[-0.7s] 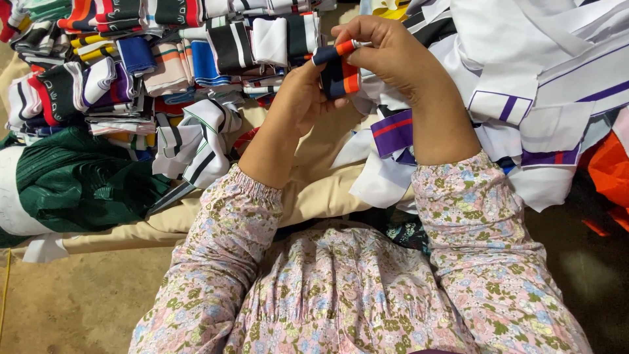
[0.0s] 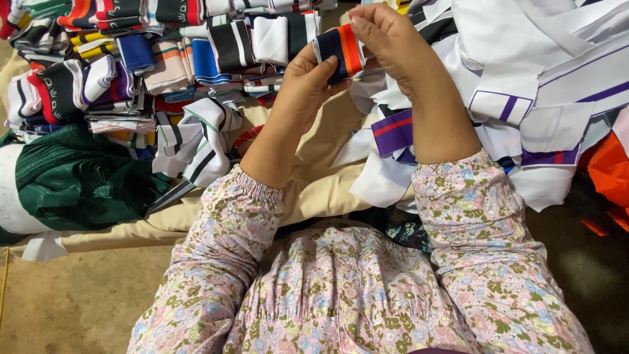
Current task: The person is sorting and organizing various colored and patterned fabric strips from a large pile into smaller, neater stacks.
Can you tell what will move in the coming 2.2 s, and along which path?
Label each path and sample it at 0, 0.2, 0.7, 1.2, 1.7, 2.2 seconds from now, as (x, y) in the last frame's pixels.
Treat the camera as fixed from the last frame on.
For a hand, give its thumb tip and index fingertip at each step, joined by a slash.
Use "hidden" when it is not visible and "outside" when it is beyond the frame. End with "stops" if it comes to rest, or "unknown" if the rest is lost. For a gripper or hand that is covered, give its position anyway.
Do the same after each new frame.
folded navy and orange fabric strip: (340, 52) (343, 57) (342, 48) (353, 26) (351, 17) (331, 11)
left hand: (337, 58)/(339, 39) (342, 64)/(337, 30) (337, 64)/(319, 22) (314, 50)/(290, 15) (361, 98)/(368, 84) (367, 115)/(374, 96)
right hand: (352, 22)/(346, 21) (341, 50)/(339, 46) (352, 40)/(347, 30) (360, 26)/(355, 10) (361, 14)/(357, 1) (345, 15)/outside

